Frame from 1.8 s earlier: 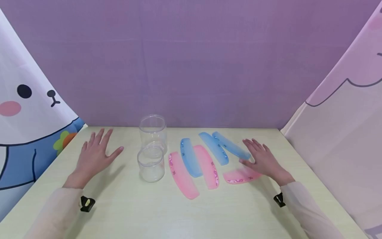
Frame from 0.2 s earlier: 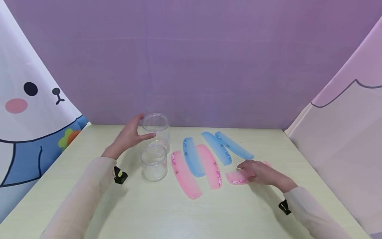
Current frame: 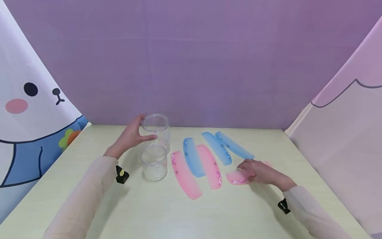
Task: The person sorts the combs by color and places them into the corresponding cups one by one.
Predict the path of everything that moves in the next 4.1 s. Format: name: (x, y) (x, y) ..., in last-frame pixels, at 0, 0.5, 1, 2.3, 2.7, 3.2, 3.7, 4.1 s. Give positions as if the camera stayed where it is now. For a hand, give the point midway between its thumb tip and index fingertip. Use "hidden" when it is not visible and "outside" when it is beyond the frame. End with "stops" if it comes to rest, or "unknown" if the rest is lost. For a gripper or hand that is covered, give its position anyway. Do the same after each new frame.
pink comb: (245, 176) (246, 176) (247, 176) (252, 168) (245, 159) (231, 140) (213, 128) (200, 123)
right hand: (242, 175) (243, 175) (243, 175) (245, 161) (240, 151) (229, 132) (214, 120) (202, 111)

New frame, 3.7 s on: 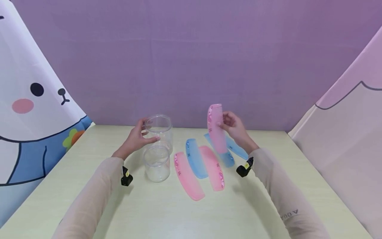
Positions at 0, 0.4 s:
pink comb: (216, 129) (203, 123)
right hand: (217, 120) (205, 112)

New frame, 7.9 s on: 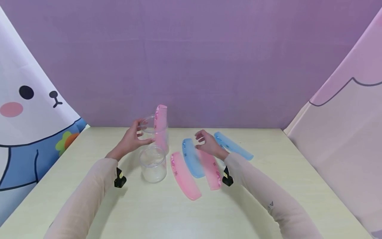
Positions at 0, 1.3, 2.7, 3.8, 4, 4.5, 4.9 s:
pink comb: (210, 168) (210, 167) (210, 166) (208, 159) (207, 155) (202, 140) (196, 128)
right hand: (194, 141) (198, 152) (200, 148) (200, 138) (200, 134) (199, 119) (196, 107)

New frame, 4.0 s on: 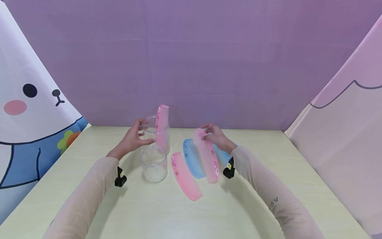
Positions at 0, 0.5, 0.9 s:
pink comb: (207, 155) (202, 140) (197, 128)
right hand: (200, 134) (200, 119) (197, 107)

